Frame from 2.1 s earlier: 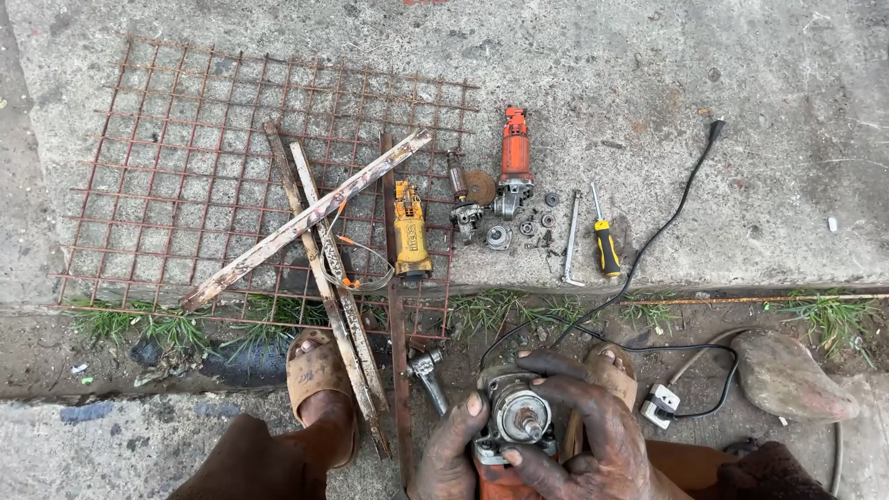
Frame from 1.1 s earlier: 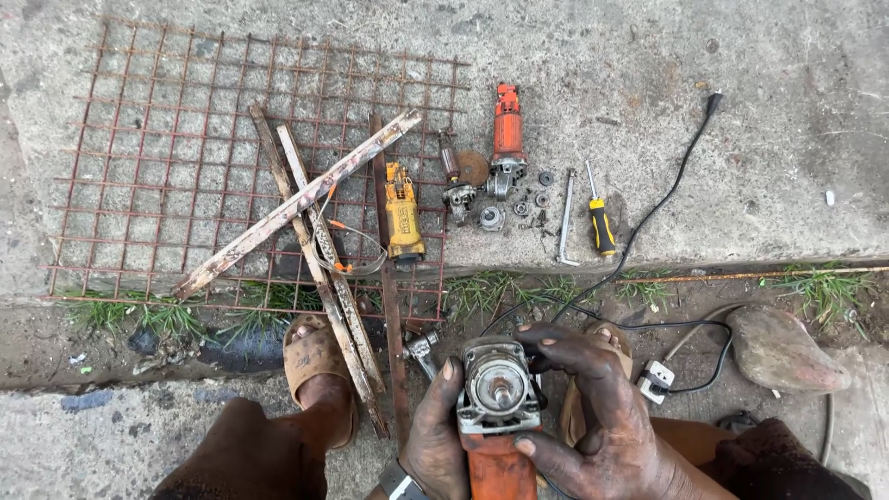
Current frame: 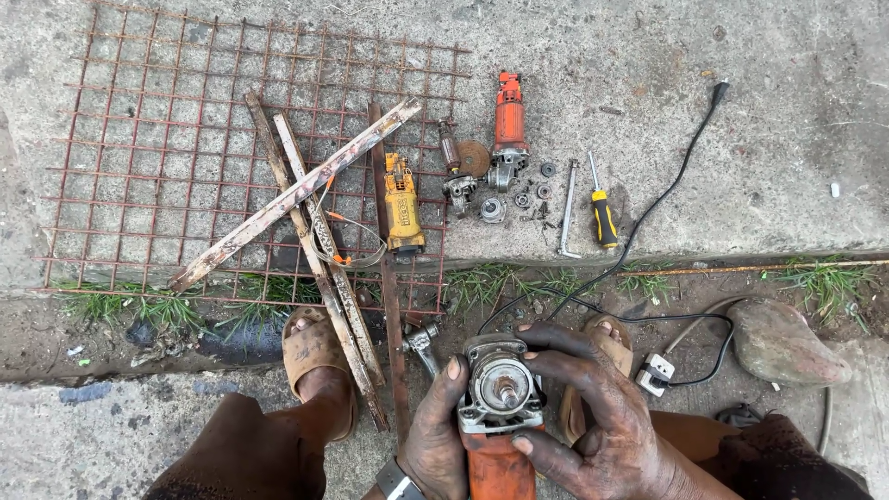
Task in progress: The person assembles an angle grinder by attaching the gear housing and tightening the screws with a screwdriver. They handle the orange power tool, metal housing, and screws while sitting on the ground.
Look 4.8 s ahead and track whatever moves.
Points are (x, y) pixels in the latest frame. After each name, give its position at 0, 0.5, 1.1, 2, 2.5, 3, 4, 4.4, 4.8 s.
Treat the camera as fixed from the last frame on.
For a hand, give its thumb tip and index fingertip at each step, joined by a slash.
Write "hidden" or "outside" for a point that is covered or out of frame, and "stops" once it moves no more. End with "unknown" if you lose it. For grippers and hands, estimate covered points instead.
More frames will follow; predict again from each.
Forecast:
orange angle grinder with metal gear housing: (499, 449) (499, 450) (502, 453) (499, 463) (477, 435) (446, 412) (490, 443) (498, 458) (499, 470)
metal gearbox cover with spindle and bevel gear: (503, 385) (505, 387) (509, 389) (508, 402) (476, 369) (414, 310) (507, 355) (538, 380) (539, 383)
left hand: (458, 365)/(508, 353) (461, 367)/(507, 351) (466, 372)/(510, 350) (460, 382)/(508, 365) (415, 358)/(459, 330) (344, 364)/(370, 319) (508, 400)/(491, 331) (536, 420)/(512, 348) (544, 434)/(527, 367)
right hand: (523, 441)/(529, 362) (522, 443)/(530, 366) (525, 445)/(533, 371) (521, 461)/(531, 380) unknown

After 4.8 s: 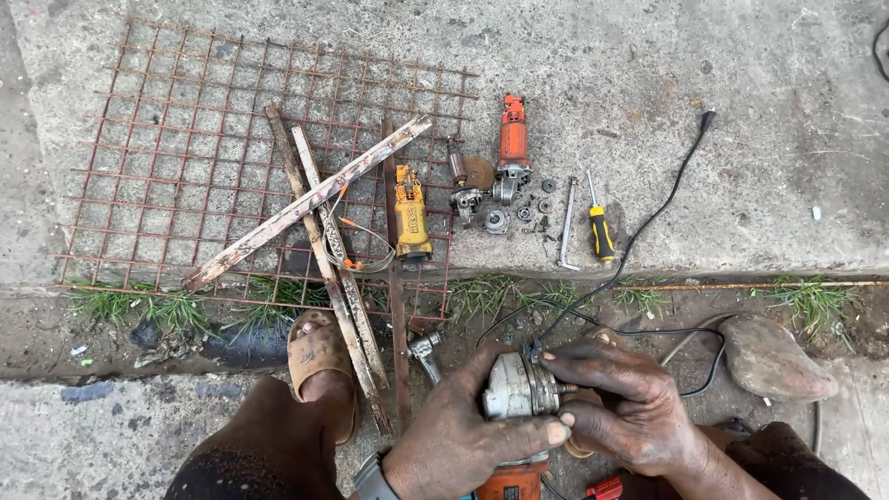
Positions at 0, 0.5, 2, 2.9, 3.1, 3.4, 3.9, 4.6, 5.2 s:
orange angle grinder with metal gear housing: (508, 469) (505, 472) (502, 458) (503, 456) (502, 459) (466, 440) (463, 443) (463, 433) (465, 433)
metal gearbox cover with spindle and bevel gear: (545, 387) (546, 396) (548, 388) (543, 388) (547, 387) (583, 385) (584, 405) (555, 385) (553, 394)
left hand: (553, 431)/(533, 372) (554, 444)/(536, 377) (513, 378)/(518, 359) (524, 376)/(525, 368) (531, 400)/(526, 365) (450, 373)/(465, 328) (411, 404)/(480, 362) (422, 392)/(477, 355) (423, 384)/(476, 348)
right hand: (562, 418)/(547, 370) (564, 433)/(543, 377) (554, 426)/(552, 368) (542, 427)/(543, 365) (540, 427)/(542, 364) (590, 414)/(603, 362) (634, 419)/(584, 361) (601, 404)/(563, 348) (583, 429)/(563, 363)

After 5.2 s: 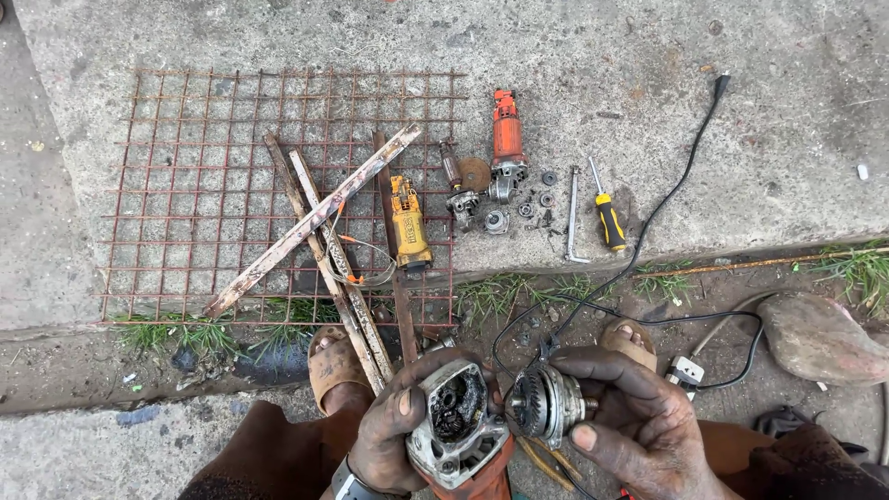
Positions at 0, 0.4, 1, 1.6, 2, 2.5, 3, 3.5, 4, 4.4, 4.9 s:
orange angle grinder with metal gear housing: (464, 447) (467, 445) (462, 448) (460, 452) (467, 442) (473, 455) (472, 458) (473, 462) (477, 465) (473, 460) (465, 467)
metal gearbox cover with spindle and bevel gear: (550, 404) (543, 402) (532, 403) (532, 414) (521, 396) (510, 391) (506, 394) (506, 401) (517, 392) (521, 358) (516, 377)
left hand: (415, 401)/(477, 358) (418, 389)/(474, 355) (417, 395)/(478, 364) (412, 398)/(479, 373) (441, 378)/(477, 351) (457, 383)/(477, 355) (463, 387)/(487, 360) (473, 393)/(493, 370) (490, 392)/(501, 364) (487, 405)/(493, 355) (472, 380)/(485, 350)
right hand: (582, 440)/(559, 371) (569, 437)/(555, 372) (558, 443)/(549, 373) (557, 456)/(545, 386) (542, 439)/(534, 374) (528, 429)/(522, 367) (517, 434)/(515, 372) (521, 436)/(511, 377) (523, 433)/(515, 368) (534, 398)/(521, 339) (518, 408)/(510, 344)

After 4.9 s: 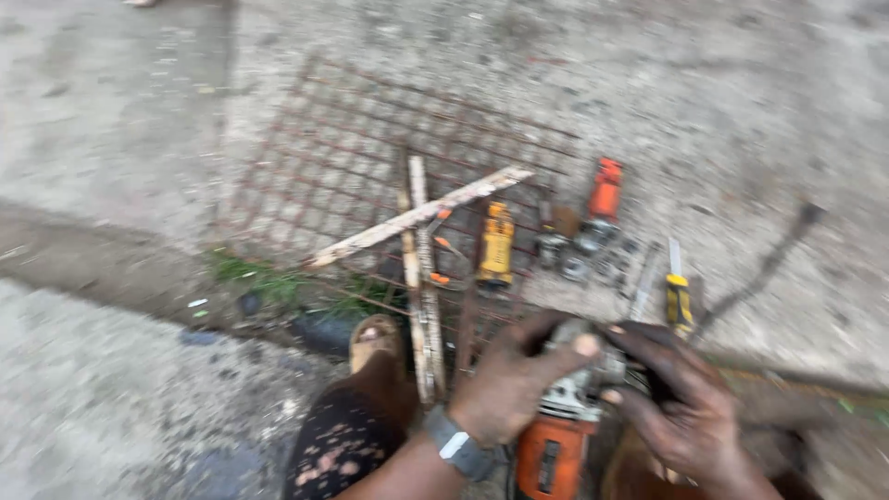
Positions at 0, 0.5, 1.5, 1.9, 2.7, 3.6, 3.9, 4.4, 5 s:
left hand: (588, 351)/(590, 335) (587, 335)/(585, 329) (600, 350)/(601, 339) (595, 346)/(590, 336) (577, 344)/(571, 333) (582, 342)/(586, 343) (579, 338)/(587, 359) (609, 392)/(600, 350) (592, 402)/(594, 351)
right hand: (606, 397)/(614, 337) (613, 407)/(626, 345) (620, 398)/(620, 351) (637, 389)/(637, 411) (624, 381)/(637, 417) (610, 370)/(596, 353) (599, 400)/(608, 351) (603, 408)/(615, 352) (592, 429)/(613, 360)

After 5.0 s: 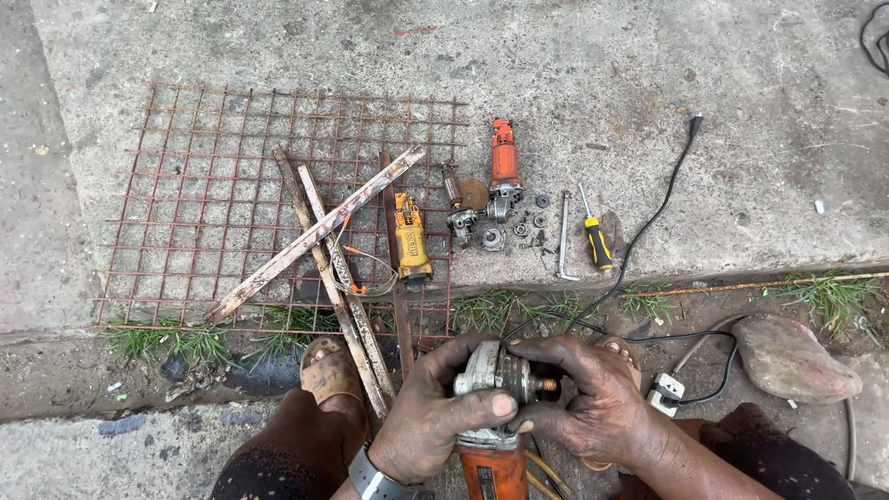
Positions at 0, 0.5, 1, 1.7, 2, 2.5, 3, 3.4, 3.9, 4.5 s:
orange angle grinder with metal gear housing: (490, 450) (438, 422) (503, 366) (505, 386) (518, 407) (519, 408) (513, 409) (514, 418) stops
metal gearbox cover with spindle and bevel gear: (517, 379) (408, 357) (480, 273) (498, 300) (523, 334) (537, 347) (533, 350) (533, 362) (541, 367) (540, 371)
left hand: (503, 405)/(505, 346) (369, 387)/(420, 312) (479, 330)/(456, 263) (521, 348)/(501, 308) (540, 382)/(508, 324) (544, 398)/(514, 329) (543, 413)/(516, 332) (500, 376)/(505, 339) (498, 367)/(519, 343) (494, 373)/(520, 345)
right hand: (514, 429)/(520, 353) (490, 495)/(447, 435) (499, 431)/(498, 399) (513, 459)/(516, 421) (561, 378)/(569, 317) (547, 377)/(552, 315) (541, 386)/(540, 324) (541, 394)/(540, 334) (547, 402)/(540, 338) (526, 418)/(558, 349)

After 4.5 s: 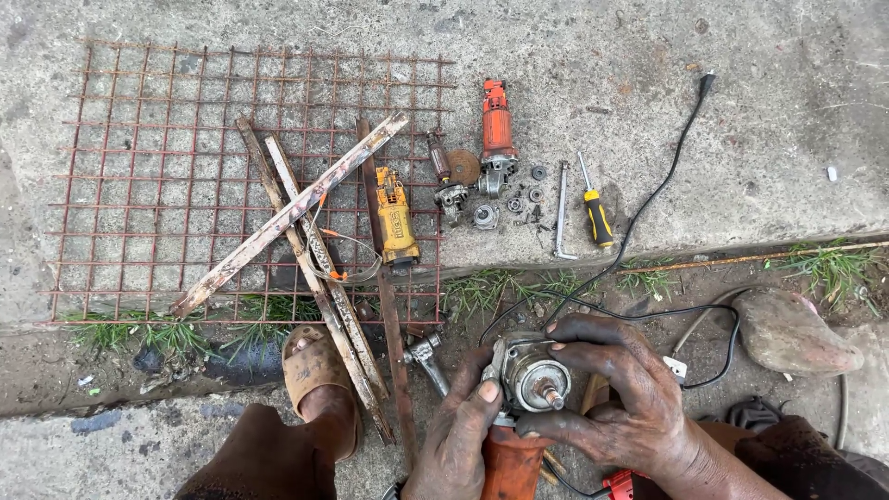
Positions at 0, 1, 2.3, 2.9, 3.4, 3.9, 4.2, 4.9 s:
metal gearbox cover with spindle and bevel gear: (539, 382) (526, 362) (514, 378) (515, 381) (527, 390) (527, 384) (520, 383) (529, 376)
left hand: (487, 388)/(516, 348) (481, 366)/(512, 337) (467, 373)/(509, 351) (472, 373)/(518, 350) (479, 382)/(510, 346) (478, 380)/(511, 348) (477, 377)/(511, 347) (474, 364)/(519, 353)
right hand: (523, 434)/(560, 359) (542, 395)/(547, 341) (552, 404)/(544, 343) (550, 410)/(552, 358) (560, 411)/(562, 355) (556, 406)/(557, 351) (552, 407)/(552, 351) (557, 411)/(522, 354)

